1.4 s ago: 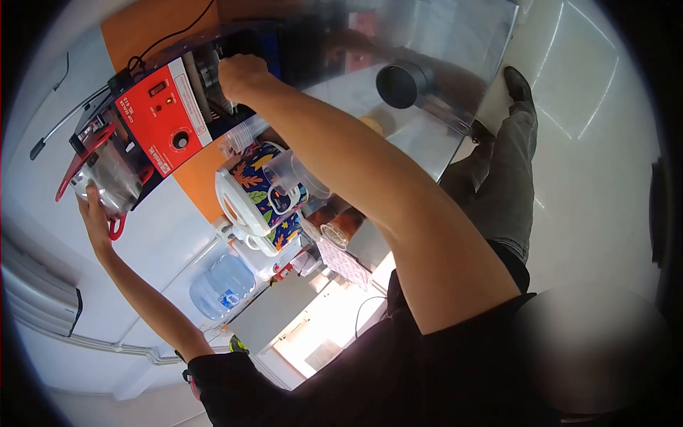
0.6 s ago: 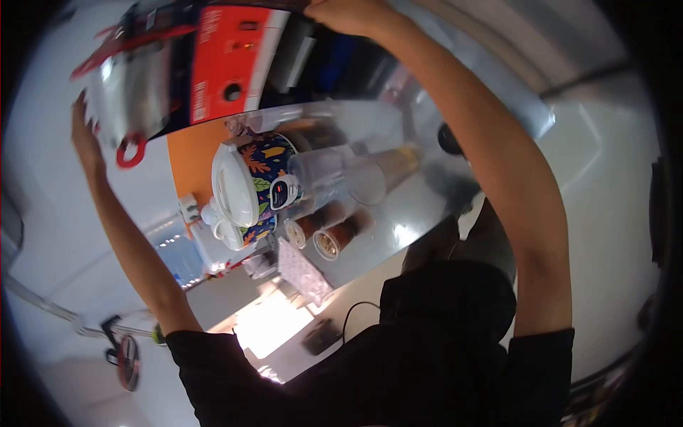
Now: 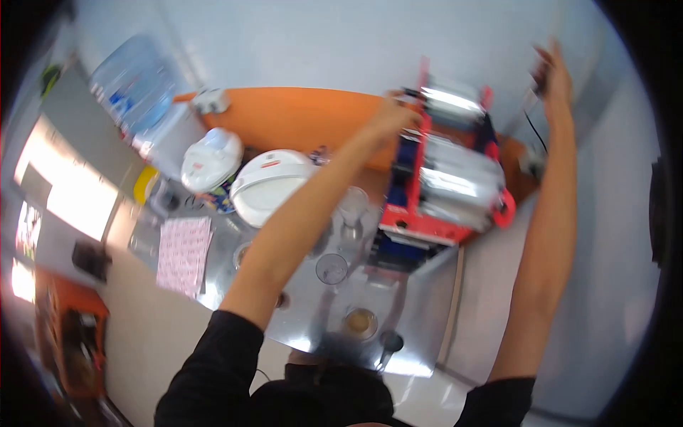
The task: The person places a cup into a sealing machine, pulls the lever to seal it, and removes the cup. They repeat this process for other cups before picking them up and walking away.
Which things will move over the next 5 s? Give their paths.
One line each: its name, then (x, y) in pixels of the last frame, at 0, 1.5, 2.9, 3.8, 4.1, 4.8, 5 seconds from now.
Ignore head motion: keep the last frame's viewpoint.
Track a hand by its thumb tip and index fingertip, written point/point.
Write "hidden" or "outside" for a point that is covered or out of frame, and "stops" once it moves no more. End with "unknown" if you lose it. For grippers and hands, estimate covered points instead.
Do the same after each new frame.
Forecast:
sealer lever with black grip: (534, 91) (500, 250) (507, 250) (520, 254) (536, 161) (534, 192) (534, 192)
large film roll with red ends: (459, 184) (459, 184) (459, 184) (459, 184) (456, 189) (445, 190) (446, 178)
left hand: (422, 117)/(403, 93) (380, 106)/(383, 80) (385, 97)/(394, 79) (408, 78)/(378, 65) (491, 178)/(488, 119) (476, 191)/(466, 153) (464, 185)/(464, 149)
right hand: (550, 44)/(533, 47) (516, 312)/(503, 302) (521, 297)/(507, 298) (531, 278)/(520, 283) (557, 106)/(554, 99) (414, 243)/(414, 236) (409, 242)/(407, 239)

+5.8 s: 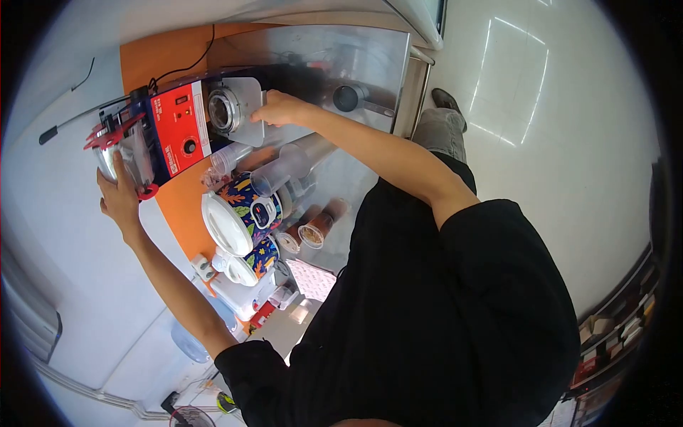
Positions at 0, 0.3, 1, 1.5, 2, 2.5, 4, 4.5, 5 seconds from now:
metal sliding cup tray: (239, 110) (242, 110) (247, 108) (247, 107) (231, 104) (231, 104) (250, 127) (230, 129) (230, 129)
plastic cup of dark drink: (221, 111) (221, 111) (221, 111) (221, 111) (221, 111) hidden (213, 125) (207, 207) (289, 285)
plastic cup of dark drink: (318, 230) (318, 230) (318, 230) (318, 230) (318, 230) (318, 230) (318, 230) (318, 230) (296, 231)
left hand: (118, 155)/(98, 170) (127, 153)/(99, 175) (139, 153)/(107, 177) (148, 140)/(110, 176) (164, 132)/(118, 174) (169, 137)/(121, 171) (234, 152)/(238, 121) (242, 228)/(247, 202) (296, 274)/(291, 273)
right hand: (252, 122)/(262, 114) (256, 123)/(270, 105) (264, 117)/(273, 108) (270, 116)/(280, 110) (240, 105)/(234, 80) (233, 136)/(214, 112) (217, 143)/(191, 116) (179, 212)/(191, 198) (284, 309)/(257, 293)

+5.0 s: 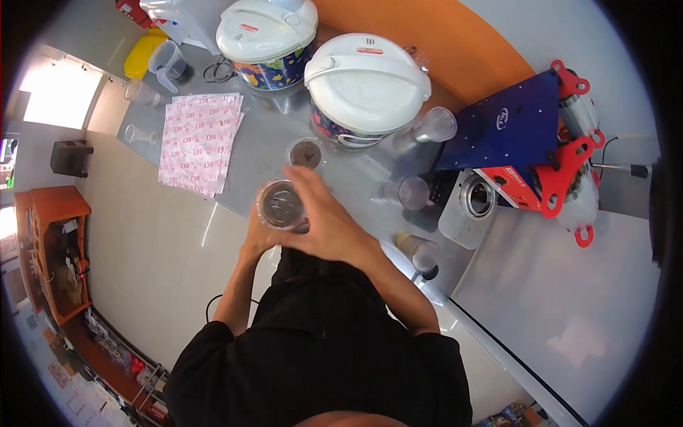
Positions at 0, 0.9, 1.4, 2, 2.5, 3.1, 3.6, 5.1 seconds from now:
large film roll with red ends: (576, 192) (576, 192) (576, 192) (576, 192) (576, 192) (576, 192) (584, 139) (574, 196)
plastic cup of dark drink: (283, 205) (268, 188) stops
plastic cup of dark drink: (352, 216) (437, 245) (503, 214) (486, 204) (479, 199) (482, 205) (482, 205) hidden
left hand: (304, 221)/(284, 186) (319, 241)/(320, 232) (453, 214)/(450, 207) (449, 217)/(443, 215) (451, 218)/(439, 192) (615, 183)/(617, 163) (619, 138)/(609, 107) (597, 114)/(598, 101)
right hand: (276, 240)/(291, 168) (435, 268)/(470, 218) (497, 224)/(529, 207) (480, 210)/(508, 201) (470, 204)/(500, 200) (447, 251)/(449, 243) (458, 239)/(452, 233) (624, 210)/(621, 204)

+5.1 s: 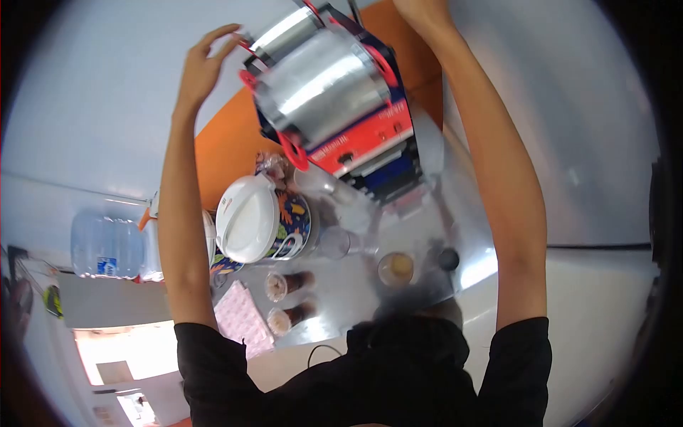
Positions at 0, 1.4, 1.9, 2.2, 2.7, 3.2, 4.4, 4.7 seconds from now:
sealer lever with black grip: hidden outside outside (405, 31) (460, 128) (457, 123) (477, 140) (474, 143)
left hand: (238, 39)/(238, 27) (257, 39)/(255, 25) (250, 28)/(230, 8) (236, 61)/(231, 65) (240, 61)/(224, 54) (238, 77)/(221, 59) (251, 74)/(237, 51) (253, 76)/(248, 63)
right hand: outside outside outside (472, 2)/(473, 41) (495, 156)/(488, 167) (497, 153)/(490, 164) (520, 167)/(499, 177) (486, 161)/(485, 179)

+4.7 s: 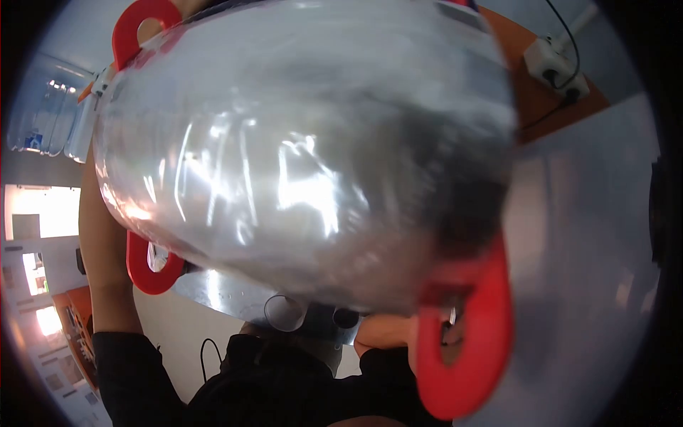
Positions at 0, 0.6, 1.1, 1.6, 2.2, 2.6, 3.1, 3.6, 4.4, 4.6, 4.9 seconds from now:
sealer lever with black grip: (452, 317) (465, 262) hidden hidden hidden hidden hidden hidden hidden hidden hidden
metal sliding cup tray: hidden hidden hidden hidden (347, 190) (336, 231) (344, 248) (327, 242) (320, 246) stops
large film roll with red ends: (304, 155) (304, 155) (304, 155) (304, 155) (336, 143) (351, 136) (353, 130) stops
plastic cup of dark drink: hidden hidden hidden hidden hidden (171, 334) (171, 334) (166, 301) (143, 314) (99, 347) (61, 346)
left hand: outside outside outside outside (147, 303)/(115, 70) (191, 303)/(124, 294) (149, 368)/(77, 351) (290, 206)/(306, 204) (256, 245)/(291, 233) (232, 315)/(255, 291) (155, 291)/(145, 277)
right hand: (433, 387)/(420, 377) (445, 401)/(438, 385) unknown

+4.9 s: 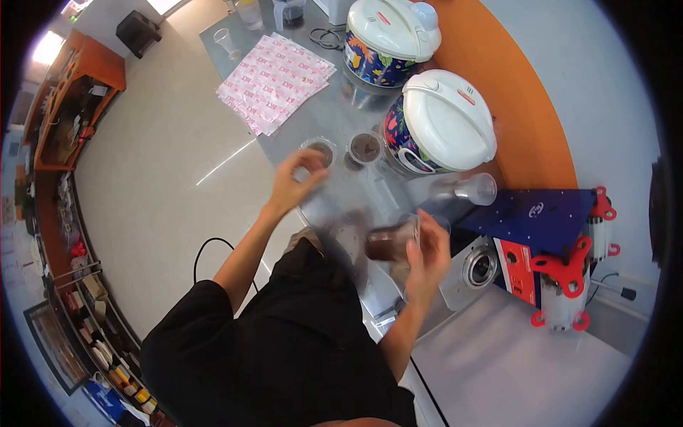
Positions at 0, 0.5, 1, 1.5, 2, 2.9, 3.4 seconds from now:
plastic cup of dark drink: (316, 156) (316, 158) (283, 171) hidden hidden (79, 167) hidden
plastic cup of dark drink: (395, 242) (331, 204) (149, 80) (186, 82) (155, 60) (37, 168) (25, 187)
plastic cup of dark drink: (363, 149) (363, 149) (363, 149) (363, 149) (360, 152) (62, 147) (44, 167)
left hand: (327, 181)/(322, 155) (328, 176)/(312, 137) (286, 190)/(289, 145) (248, 165)/(265, 128) (215, 138)/(220, 103) (75, 162)/(68, 156) (48, 177)/(47, 180)
right hand: (411, 243)/(422, 224) (382, 187)/(376, 177) (264, 165)/(265, 133) (213, 152)/(235, 108) (343, 145)/(381, 146) (62, 154)/(62, 148) (44, 167)/(43, 173)

